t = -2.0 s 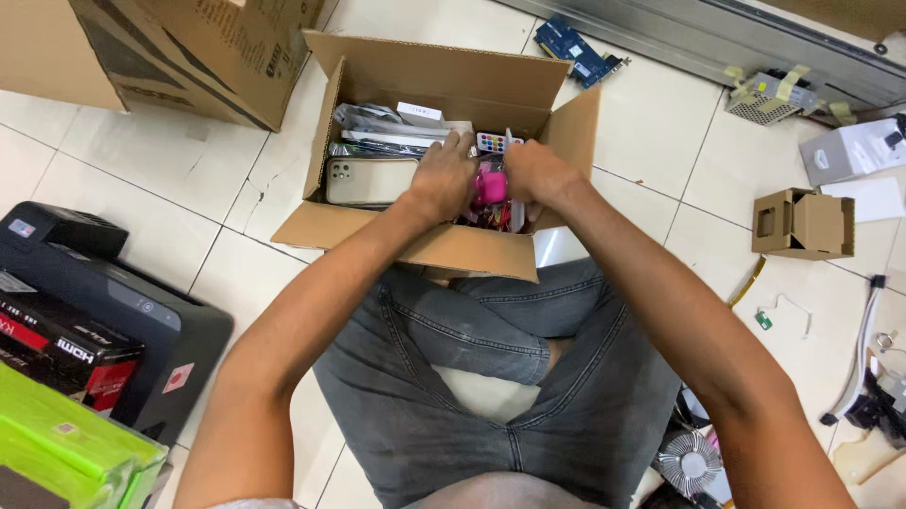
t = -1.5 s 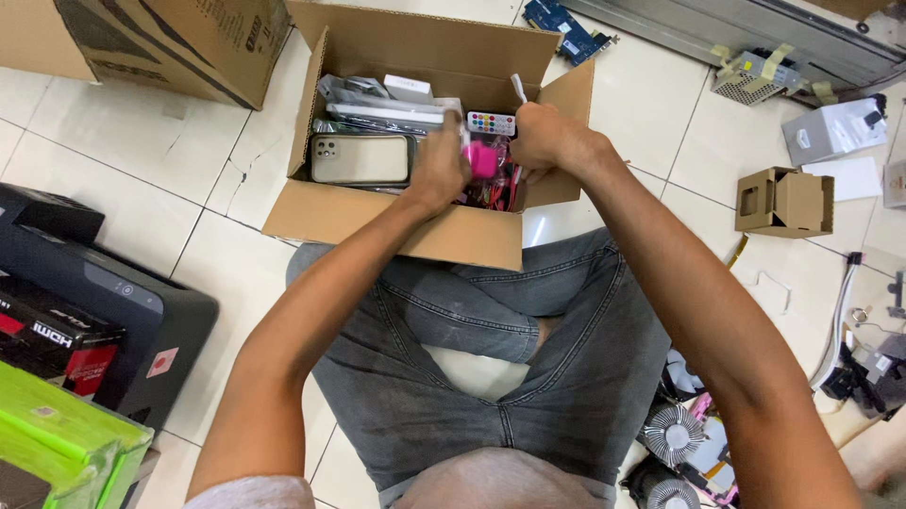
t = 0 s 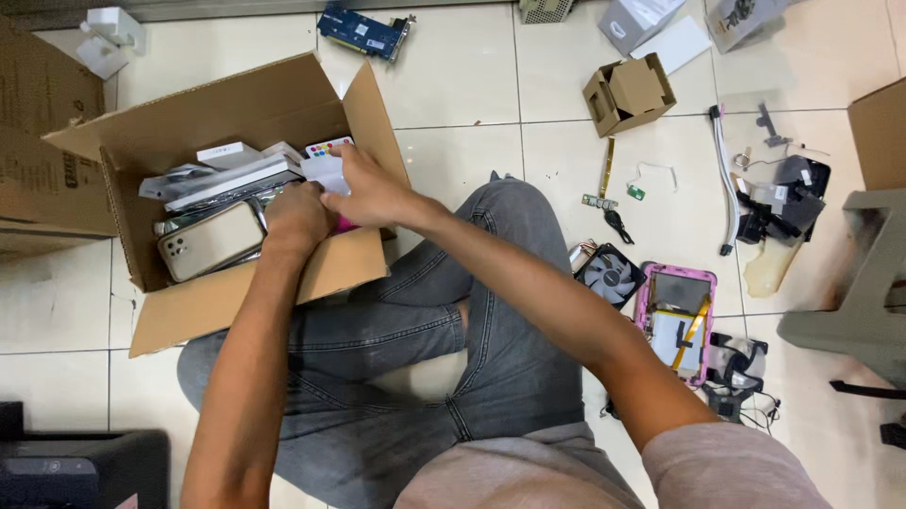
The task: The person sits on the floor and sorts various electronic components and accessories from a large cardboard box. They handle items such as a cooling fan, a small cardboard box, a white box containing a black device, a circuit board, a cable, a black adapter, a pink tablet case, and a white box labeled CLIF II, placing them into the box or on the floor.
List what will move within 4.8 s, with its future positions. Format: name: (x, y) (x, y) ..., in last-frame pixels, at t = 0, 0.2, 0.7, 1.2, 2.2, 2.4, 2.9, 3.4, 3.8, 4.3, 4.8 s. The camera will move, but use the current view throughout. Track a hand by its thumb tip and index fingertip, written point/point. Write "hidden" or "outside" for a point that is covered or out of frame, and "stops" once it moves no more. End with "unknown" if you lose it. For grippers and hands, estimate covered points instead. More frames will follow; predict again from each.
black blower fan with green sticker: (501, 177) (501, 177) (501, 177) (501, 177) (501, 177) (501, 177) (512, 193) (521, 113) (401, 116) (301, 238) (295, 247)
circuit board with gold ribbon cable: (602, 191) (602, 191) (602, 191) (604, 197) (630, 196) (642, 182) (627, 196) stops
short coiled black cable: (619, 226) (619, 226) (624, 225) (627, 224) hidden hidden (656, 232) stops
left hand: (326, 198)/(322, 199) (327, 188)/(306, 180) (595, 206)/(591, 184) (595, 218)/(596, 192) (628, 209)/(626, 193) (634, 188)/(632, 162) (518, 191)/(496, 189) (516, 109)/(501, 83) (375, 129)/(320, 85) (255, 283)/(262, 282) (251, 294)/(260, 277)
right hand: (325, 198)/(332, 148) (343, 193)/(344, 144) (602, 232)/(617, 208) (625, 243)/(637, 224) (638, 202)/(645, 193) (642, 194)/(663, 176) (517, 192)/(527, 190) (540, 89)/(542, 93) (420, 111)/(419, 104) (323, 199)/(294, 217) (286, 233)/(296, 239)

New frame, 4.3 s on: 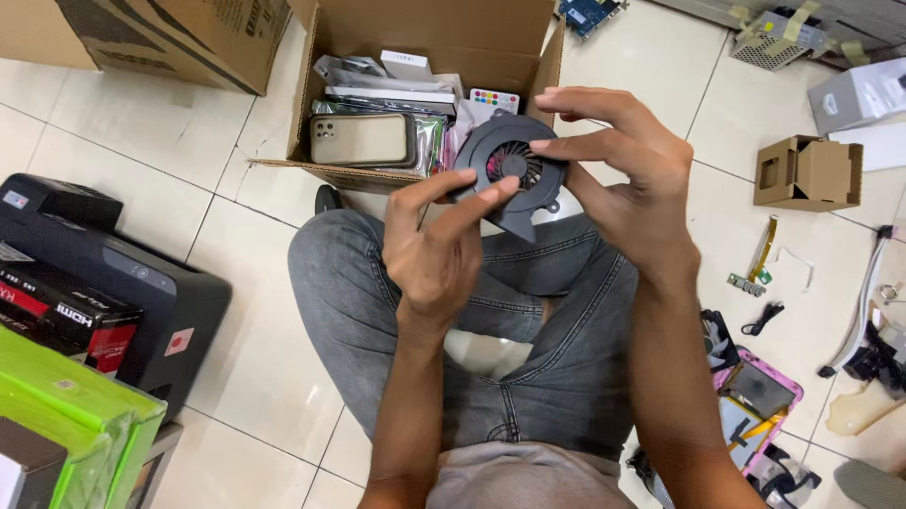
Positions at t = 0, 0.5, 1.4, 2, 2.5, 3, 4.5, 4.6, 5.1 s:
black blower fan with green sticker: (511, 168) (491, 175) (482, 116) (488, 174) stops
small brown cardboard box: (808, 174) (808, 174) (808, 174) (808, 174) (808, 174) (808, 174) (840, 172) (834, 175) (789, 169)
left hand: (470, 192)/(489, 194) (438, 199)/(473, 189) (457, 129)/(451, 105) (454, 174)/(451, 164) (455, 191)/(477, 114) (464, 175)/(464, 137) (808, 195)/(774, 178) (812, 192)/(784, 179) (766, 158)/(742, 150)
right hand: (560, 139)/(538, 145) (517, 158)/(524, 167) (502, 102)/(488, 85) (490, 108)/(484, 111) (480, 142)/(477, 132) (470, 156)/(465, 137) (857, 205)/(889, 197) (855, 196)/(883, 190) (814, 196)/(807, 203)

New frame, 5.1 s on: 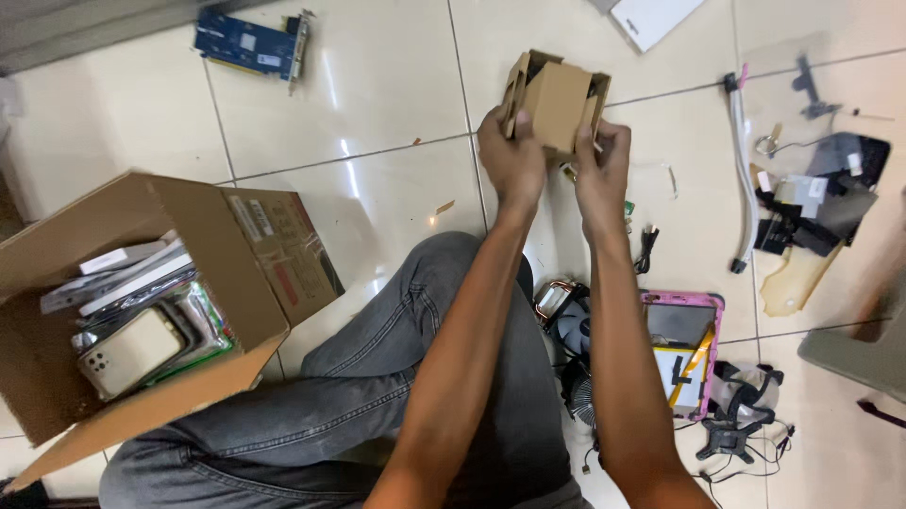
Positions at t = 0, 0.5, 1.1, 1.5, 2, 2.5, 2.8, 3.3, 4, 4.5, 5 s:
small brown cardboard box: (555, 105) (425, 266) (382, 361) (392, 364) (385, 360) (390, 363) (392, 370) (390, 373) (390, 376) (387, 366) (410, 324)
left hand: (523, 109)/(504, 104) (371, 313)/(368, 286) (315, 387)/(317, 339) (355, 355)/(368, 345) (355, 371)/(370, 327) (337, 375)/(370, 329) (332, 374)/(368, 330) (363, 364)/(369, 335) (351, 369)/(354, 319) (360, 360)/(354, 310) (342, 334)/(352, 294)
right hand: (590, 126)/(594, 129) (474, 265)/(500, 205) (432, 324)/(434, 290) (377, 379)/(378, 335) (361, 381)/(373, 336) (363, 378)/(367, 332) (358, 379)/(369, 335) (367, 359)/(372, 347) (375, 370)/(386, 340) (360, 360)/(380, 339) (442, 344)/(474, 292)

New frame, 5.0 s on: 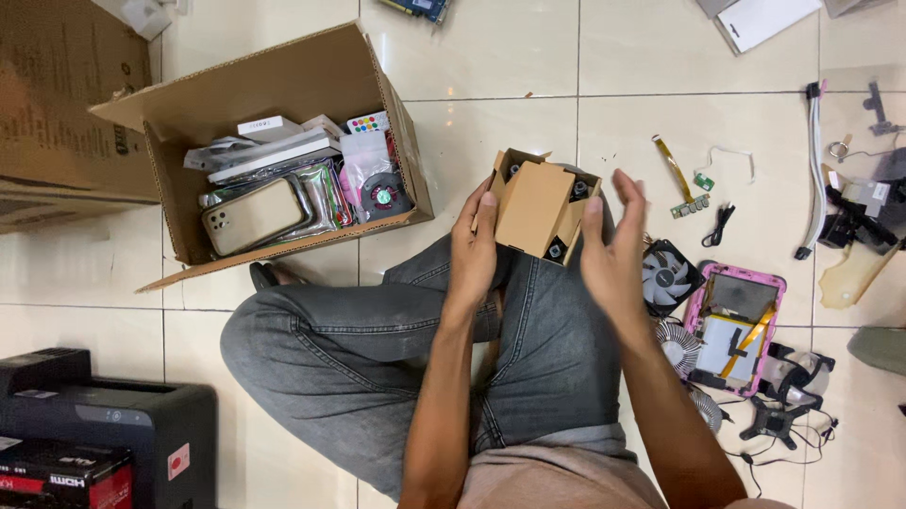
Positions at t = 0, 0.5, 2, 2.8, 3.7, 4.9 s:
small brown cardboard box: (541, 206) (672, 156) (628, 50) (624, 58) stops
white box with plastic packets: hidden hidden hidden (762, 20) (711, 38) (674, 38)
flat white battery box: (767, 20) (767, 20) (767, 20) (767, 20) (767, 20) (853, 39)
left hand: (487, 197)/(491, 176) (646, 134)/(623, 117) (683, 65)/(704, 29) (769, 47)/outside (730, 26)/(709, 14) (713, 13)/(693, 22)
right hand: (593, 200)/(617, 172) (718, 148)/(723, 135) unknown

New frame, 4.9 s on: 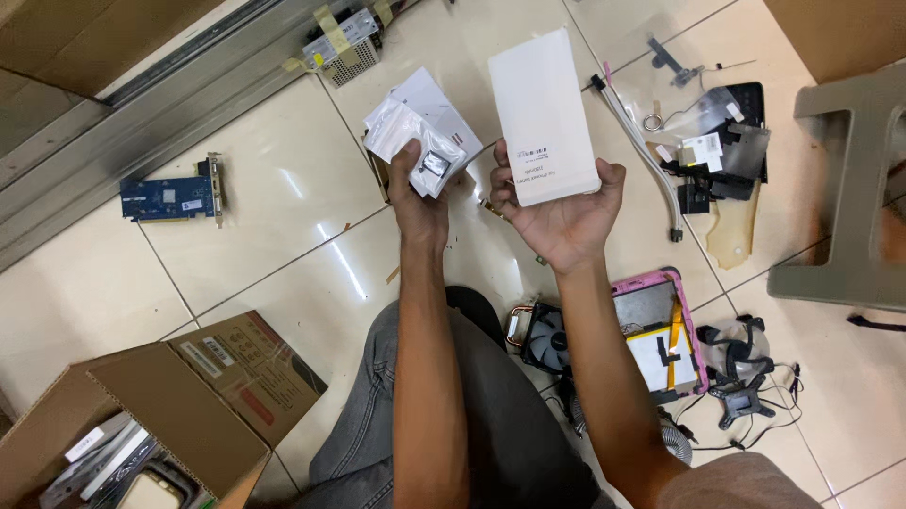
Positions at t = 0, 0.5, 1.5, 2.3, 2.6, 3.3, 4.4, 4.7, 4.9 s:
white box with plastic packets: (422, 133) (504, 136) (518, 128) stops
flat white battery box: (544, 119) (601, 123) (433, 279) outside outside outside outside outside outside
left hand: (417, 135)/(418, 128) (510, 127)/(480, 133) (403, 280)/(344, 234) outside outside outside outside outside outside
right hand: (599, 159)/(534, 125) (625, 172)/(602, 134) (513, 247)/(443, 256) outside outside outside outside outside outside

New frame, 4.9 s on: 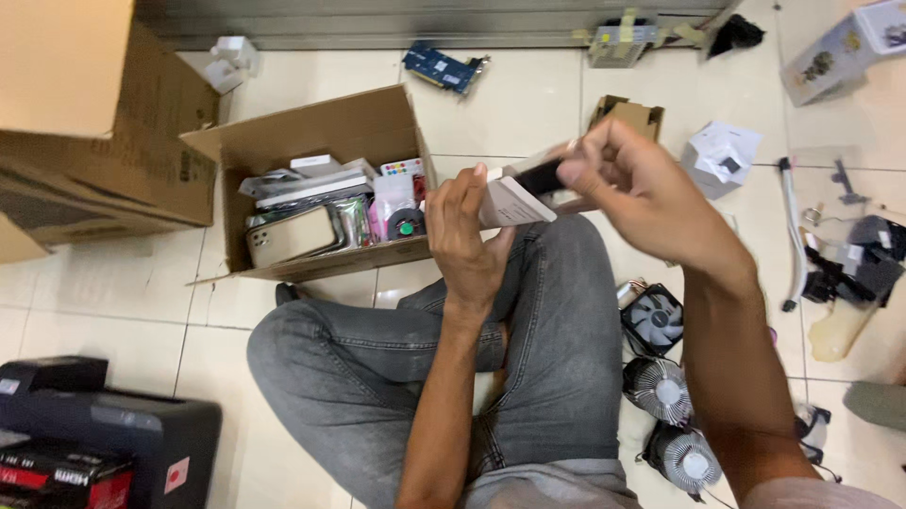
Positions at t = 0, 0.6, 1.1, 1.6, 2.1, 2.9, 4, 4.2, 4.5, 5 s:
flat white battery box: (510, 202) (532, 202) (531, 208) (529, 220) (532, 230) (522, 229) (514, 240) (513, 237) (504, 230) (490, 223)
clear tray with black battery: (545, 175) (580, 125) (552, 126) (549, 135) (543, 161) (527, 195) (515, 229) hidden hidden hidden
left hand: (503, 204)/(477, 173) (557, 220)/(500, 162) (565, 215)/(497, 149) (569, 221)/(496, 176) (572, 220)/(500, 201) (566, 220)/(491, 203) (556, 243)/(477, 239) (547, 238)/(477, 239) (545, 233)/(475, 229) (528, 217)/(479, 214)
right hand: (566, 168)/(589, 176) (588, 133)/(611, 100) (562, 118)/(561, 85) (561, 123)/(560, 96) (565, 164)/(561, 123) (547, 210)/(520, 189) (540, 251)/(555, 234) (533, 243)/(547, 233) (531, 241)/(540, 226) (516, 219)/(526, 204)

